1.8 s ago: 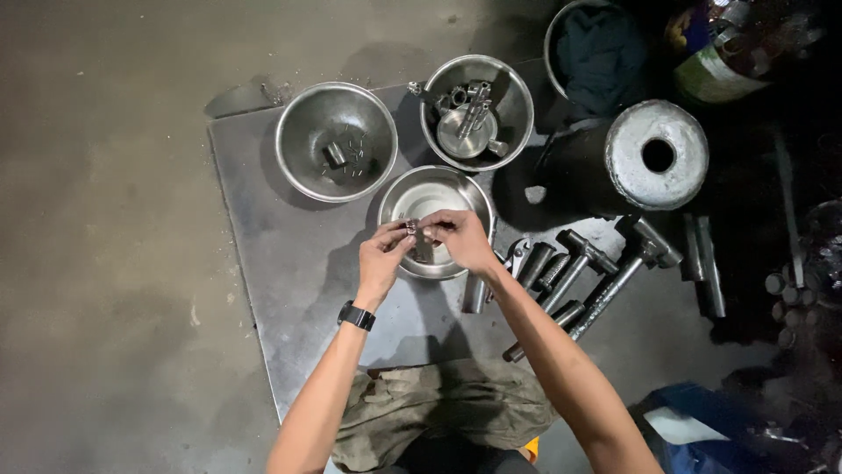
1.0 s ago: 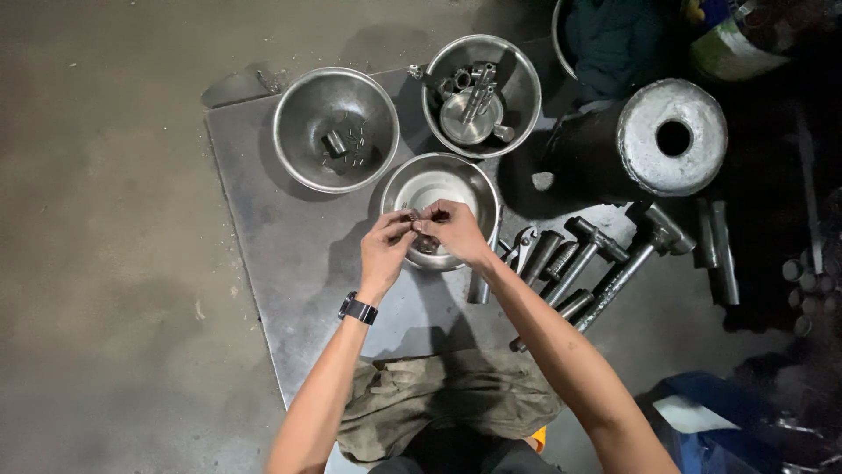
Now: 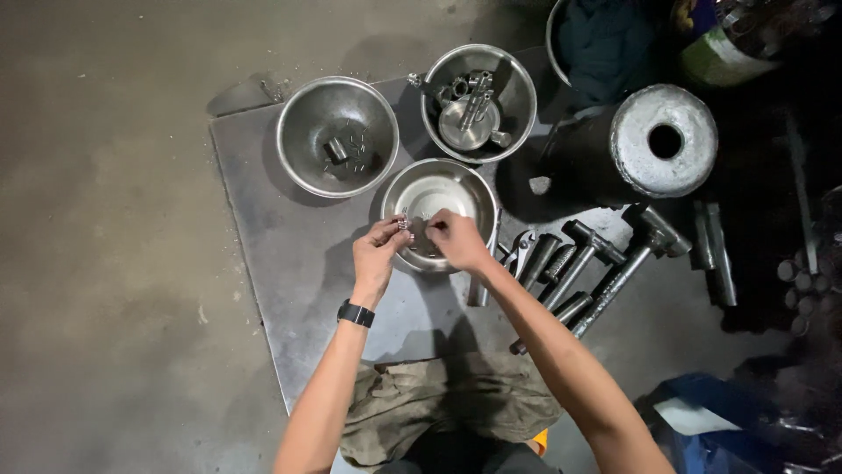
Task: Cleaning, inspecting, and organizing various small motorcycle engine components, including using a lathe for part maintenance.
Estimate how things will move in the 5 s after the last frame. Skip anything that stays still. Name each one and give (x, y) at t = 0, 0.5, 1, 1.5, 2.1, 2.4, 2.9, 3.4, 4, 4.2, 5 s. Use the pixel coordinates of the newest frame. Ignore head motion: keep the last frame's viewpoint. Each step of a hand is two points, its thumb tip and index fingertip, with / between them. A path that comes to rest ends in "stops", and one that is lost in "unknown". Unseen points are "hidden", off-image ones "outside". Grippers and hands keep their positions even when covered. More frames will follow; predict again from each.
small metal needle bearing cage: (401, 222) (414, 221) (428, 227) (431, 222) (424, 217) (426, 218) (427, 219) (422, 213) (426, 215) (422, 210) (417, 210)
metal pliers: (517, 255) (517, 255) (517, 255) (523, 250) (487, 238) (456, 227) (455, 229) (450, 225) (449, 226) (447, 226) (443, 229)
left hand: (405, 235)/(407, 225) (414, 237)/(416, 224) (424, 249)/(429, 233) (431, 234)/(433, 222) (420, 220)/(426, 218) (422, 224)/(426, 214) (425, 223)/(429, 218) (420, 215)/(425, 210) (420, 213)/(423, 210) (417, 212)/(420, 210) (413, 204)/(415, 218)
right hand: (430, 234)/(432, 228) (422, 227)/(423, 220) (430, 236)/(434, 225) (508, 257)/(530, 249) (474, 235)/(481, 244) (461, 243)/(471, 239) (458, 246)/(465, 239) (450, 239)/(457, 235) stops

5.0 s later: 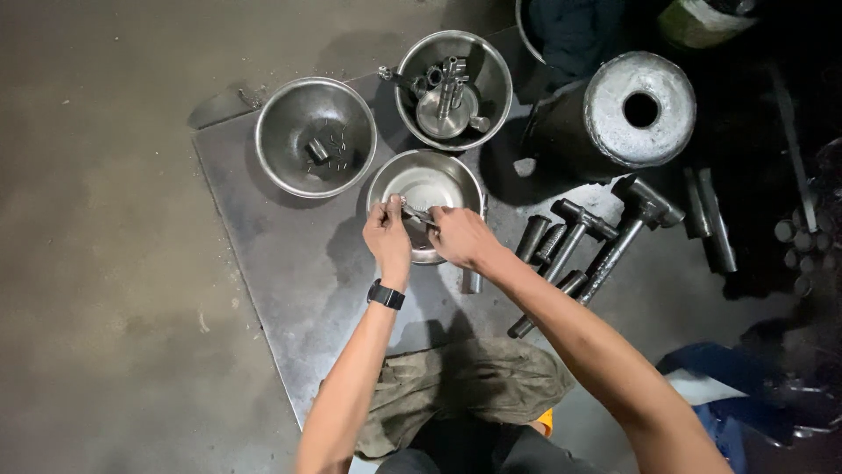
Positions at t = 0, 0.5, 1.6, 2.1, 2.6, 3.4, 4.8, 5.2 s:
small metal needle bearing cage: (400, 203) (409, 207) (372, 212) (385, 212) (390, 214) stops
metal pliers: (424, 219) (433, 221) (508, 208) stops
left hand: (395, 197)/(399, 211) (408, 204)/(411, 206) (370, 222)/(373, 212) (382, 225)/(386, 213) (389, 227)/(392, 215) (394, 224)/(397, 213) stops
right hand: (432, 230)/(439, 221) (437, 231)/(449, 225) (399, 239)/(401, 235) (396, 218)/(398, 216) (402, 220)/(413, 220) (415, 213)/(412, 208) (411, 215)/(409, 210) (418, 223)/(421, 220)

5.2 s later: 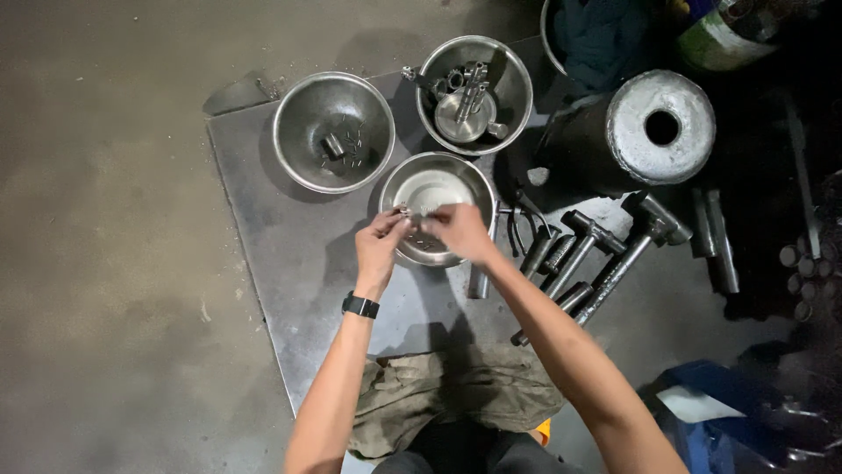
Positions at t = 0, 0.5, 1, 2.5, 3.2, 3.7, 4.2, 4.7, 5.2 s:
small metal needle bearing cage: (405, 213) (400, 213) (414, 215) (410, 214) (411, 209) (403, 207) (411, 209) (389, 207) (385, 213)
metal pliers: (521, 215) (521, 215) (521, 215) (438, 221) (436, 218) (431, 216) (438, 220) (502, 205) (518, 226)
left hand: (406, 225)/(409, 217) (402, 225)/(403, 216) (414, 232)/(415, 218) (406, 217)/(411, 209) (408, 211)/(410, 211) (404, 208)/(404, 210) (413, 207)/(414, 210) (396, 210)/(397, 213) (382, 218)/(386, 209)
right hand: (427, 225)/(430, 222) (430, 233)/(434, 225) (420, 220)/(421, 213) (441, 233)/(452, 224) (439, 231)/(453, 226) (434, 229)/(448, 223) (444, 231)/(457, 223) (491, 225)/(503, 202) (420, 245)/(423, 235)

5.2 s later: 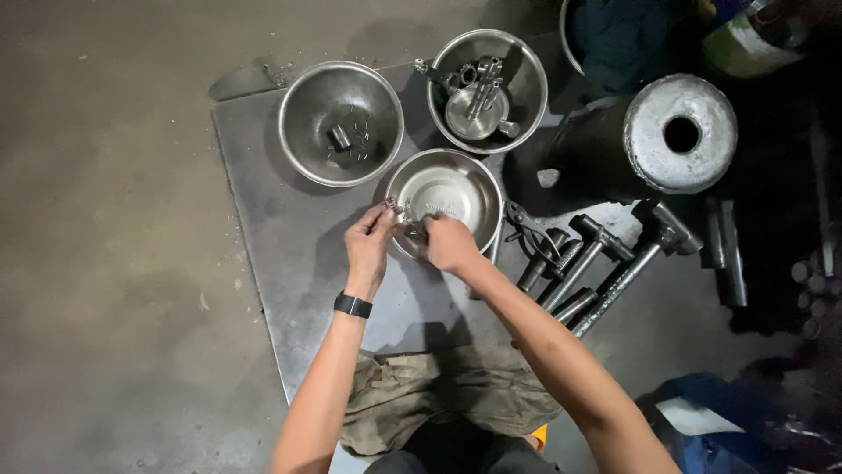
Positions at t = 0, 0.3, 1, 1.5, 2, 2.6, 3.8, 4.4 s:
small metal needle bearing cage: (392, 207) (407, 209) (422, 205) (391, 208) (409, 211) (405, 211) (420, 208) (410, 211)
left hand: (389, 212)/(393, 203) (406, 220)/(410, 208) (416, 221)/(420, 209) (389, 218)/(393, 208) (410, 223)/(411, 211) (405, 224)/(407, 212) (418, 225)/(421, 213) (410, 223)/(412, 211)
right hand: (427, 241)/(430, 231) (435, 215)/(431, 208) (426, 211)/(432, 204) (415, 236)/(421, 228) (422, 217)/(422, 216) (425, 216)/(427, 218) (425, 214)/(427, 207) (438, 243)/(442, 240)

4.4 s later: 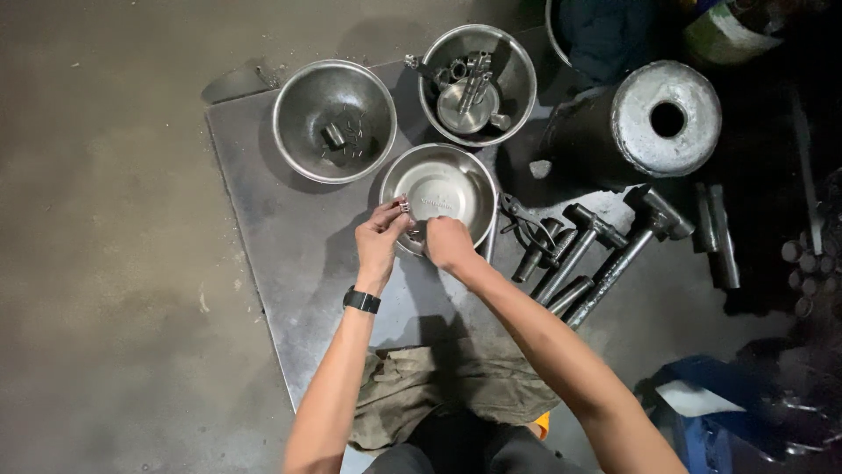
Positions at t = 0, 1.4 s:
right hand: (434, 238)/(437, 236) (523, 224)/(534, 218)

